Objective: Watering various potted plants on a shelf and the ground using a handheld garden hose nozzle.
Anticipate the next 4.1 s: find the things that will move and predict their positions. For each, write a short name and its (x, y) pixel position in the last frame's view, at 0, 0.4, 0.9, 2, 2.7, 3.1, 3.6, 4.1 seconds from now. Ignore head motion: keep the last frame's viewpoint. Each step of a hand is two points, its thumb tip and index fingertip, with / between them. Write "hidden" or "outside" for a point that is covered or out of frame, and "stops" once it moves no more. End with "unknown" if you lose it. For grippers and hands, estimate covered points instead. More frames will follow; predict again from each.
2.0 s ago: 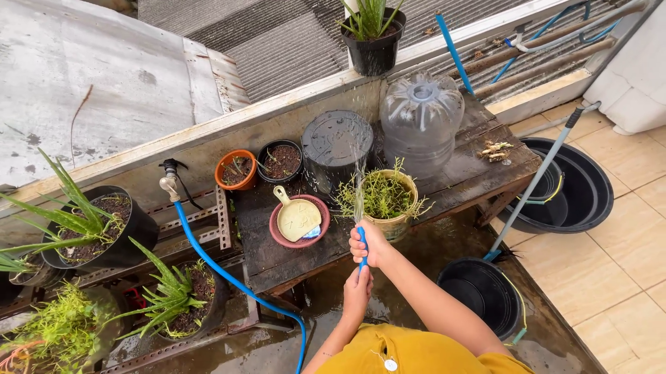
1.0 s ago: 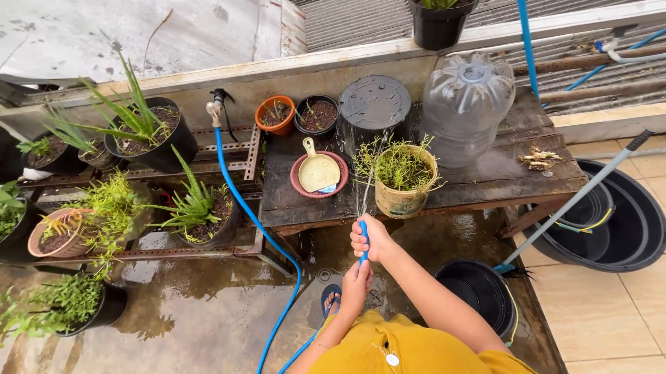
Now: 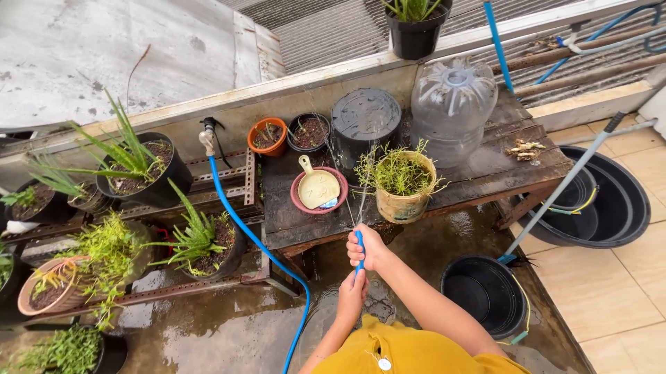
blue garden hose: (360, 263) (380, 264) (393, 265) (366, 263) (378, 271) stops
left hand: (362, 270)/(365, 286) (380, 271)/(380, 287) (392, 272)/(391, 289) (367, 270)/(369, 286) (377, 277)/(379, 293) stops
right hand: (352, 233)/(358, 241) (377, 234)/(382, 242) (392, 235)/(396, 245) (361, 234)/(365, 241) (384, 243)/(386, 250) stops

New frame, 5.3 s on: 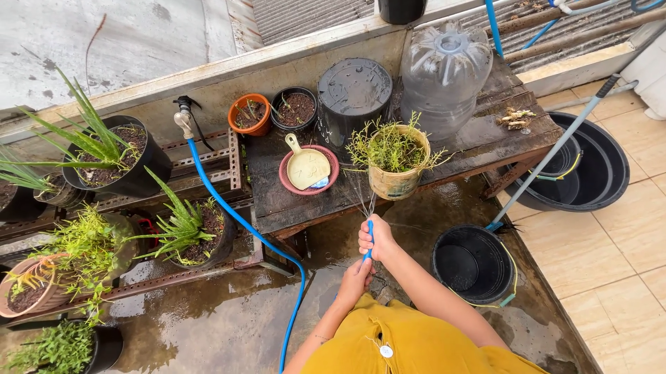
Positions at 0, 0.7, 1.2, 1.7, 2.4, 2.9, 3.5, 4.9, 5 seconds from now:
right hand: (367, 221)/(368, 230) (372, 219)/(373, 225) (377, 220)/(379, 225) (379, 223)/(382, 226) (378, 225)/(381, 230) (375, 228)/(379, 232) (372, 227)/(377, 233) (366, 220)/(372, 228) (366, 215)/(371, 227)

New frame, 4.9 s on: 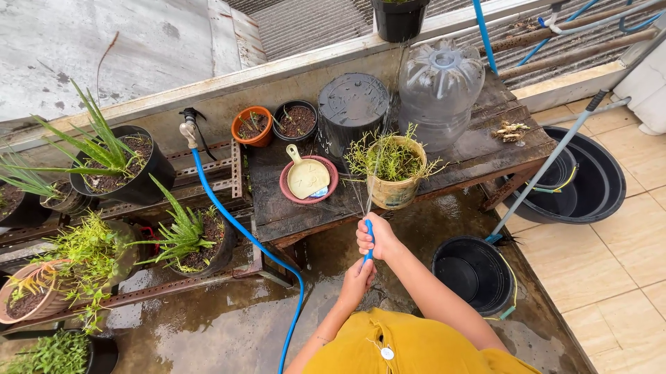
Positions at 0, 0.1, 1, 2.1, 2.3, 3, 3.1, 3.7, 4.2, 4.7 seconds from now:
blue garden hose: (368, 253) (369, 254) (374, 250) (384, 252) (381, 247) (386, 226) (389, 224) (390, 217) (383, 199) (378, 193)
left hand: (371, 260)/(373, 273) (370, 259)/(374, 274) (376, 254)/(382, 268) (385, 257)/(389, 271) (382, 252)/(386, 265) (387, 230)/(390, 244) (389, 229)/(393, 243) (389, 222)/(395, 236) (382, 201)/(386, 215) (377, 196)/(380, 210)
right hand: (363, 223)/(368, 230) (363, 218)/(367, 230) (367, 213)/(371, 224) (382, 219)/(386, 229) (378, 217)/(383, 224) (383, 199)/(387, 205) (386, 198)/(389, 205) (386, 190)/(390, 197) (383, 174)/(385, 181) (380, 167)/(379, 175)

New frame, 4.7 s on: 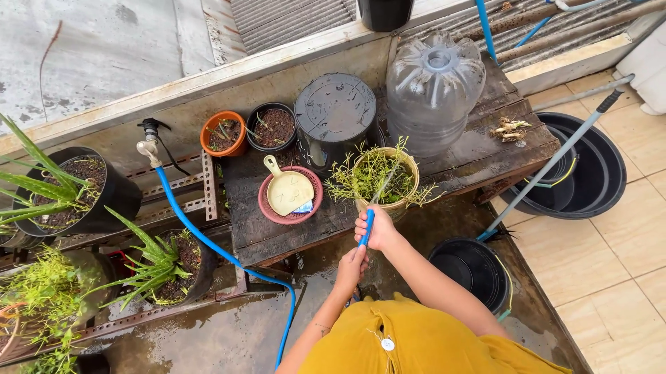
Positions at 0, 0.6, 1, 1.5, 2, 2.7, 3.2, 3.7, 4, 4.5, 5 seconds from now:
blue garden hose: (364, 240) (364, 239) (362, 240) (358, 242) (356, 245) (359, 247) (356, 243) (346, 217) (343, 197) (336, 179) (335, 171)
left hand: (363, 246)/(367, 261) (362, 245)/(367, 260) (360, 246)/(366, 261) (358, 249)/(364, 263) (356, 251)/(361, 265) (358, 254)/(364, 268) (355, 249)/(361, 262) (347, 222)/(350, 236) (343, 203)/(347, 217) (338, 186)/(342, 200) (338, 178)/(340, 193)
right hand: (367, 207)/(365, 217) (365, 205)/(368, 219) (360, 207)/(364, 220) (354, 209)/(359, 222) (352, 211)/(357, 224) (357, 214)/(361, 227) (354, 209)/(358, 222) (343, 186)/(348, 196) (340, 169)/(343, 176) (331, 151)/(336, 156) (328, 138)/(332, 148)

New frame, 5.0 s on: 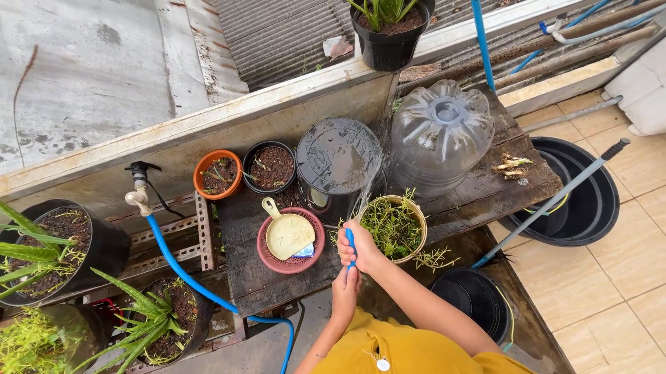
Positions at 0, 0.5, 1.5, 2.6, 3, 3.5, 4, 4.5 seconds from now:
blue garden hose: (351, 263) (350, 269) (295, 349) outside outside outside outside outside
left hand: (352, 266)/(355, 281) (351, 272)/(355, 286) (297, 355)/(308, 371) outside outside outside outside outside
right hand: (342, 227)/(348, 243) (336, 235)/(344, 252) (277, 317)/(287, 331) outside outside outside outside outside

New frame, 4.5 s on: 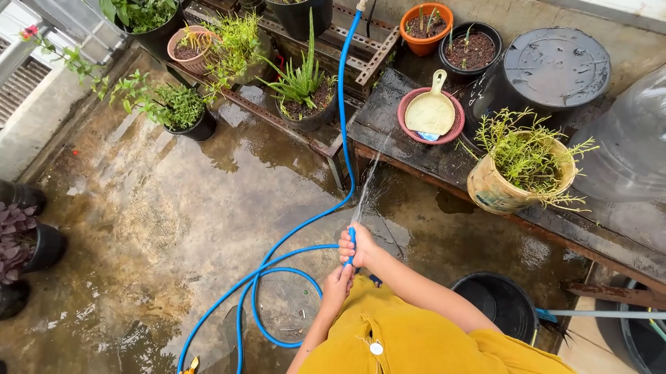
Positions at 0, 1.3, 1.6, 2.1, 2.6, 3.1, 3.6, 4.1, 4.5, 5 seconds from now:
blue garden hose: (349, 260) (349, 278) (340, 280) (333, 285) (300, 289) (282, 295) (281, 287) (271, 265) (246, 247) (229, 232)
left hand: (349, 265)/(351, 279) (347, 282)/(342, 301) (336, 285)/(333, 303) (329, 291)/(324, 308) (300, 292)/(304, 307) (284, 300)/(291, 314) (277, 292)/(284, 307) (271, 266)/(278, 281) (245, 247)/(255, 261) (227, 233)/(237, 246)
right hand: (346, 230)/(352, 238) (361, 248)/(362, 260) (350, 251)/(351, 262) (343, 255)/(344, 266) (297, 258)/(301, 266) (276, 266)/(280, 275) (284, 247)/(283, 263) (298, 216)/(284, 219) (315, 191)/(302, 188) (355, 198)/(352, 191)

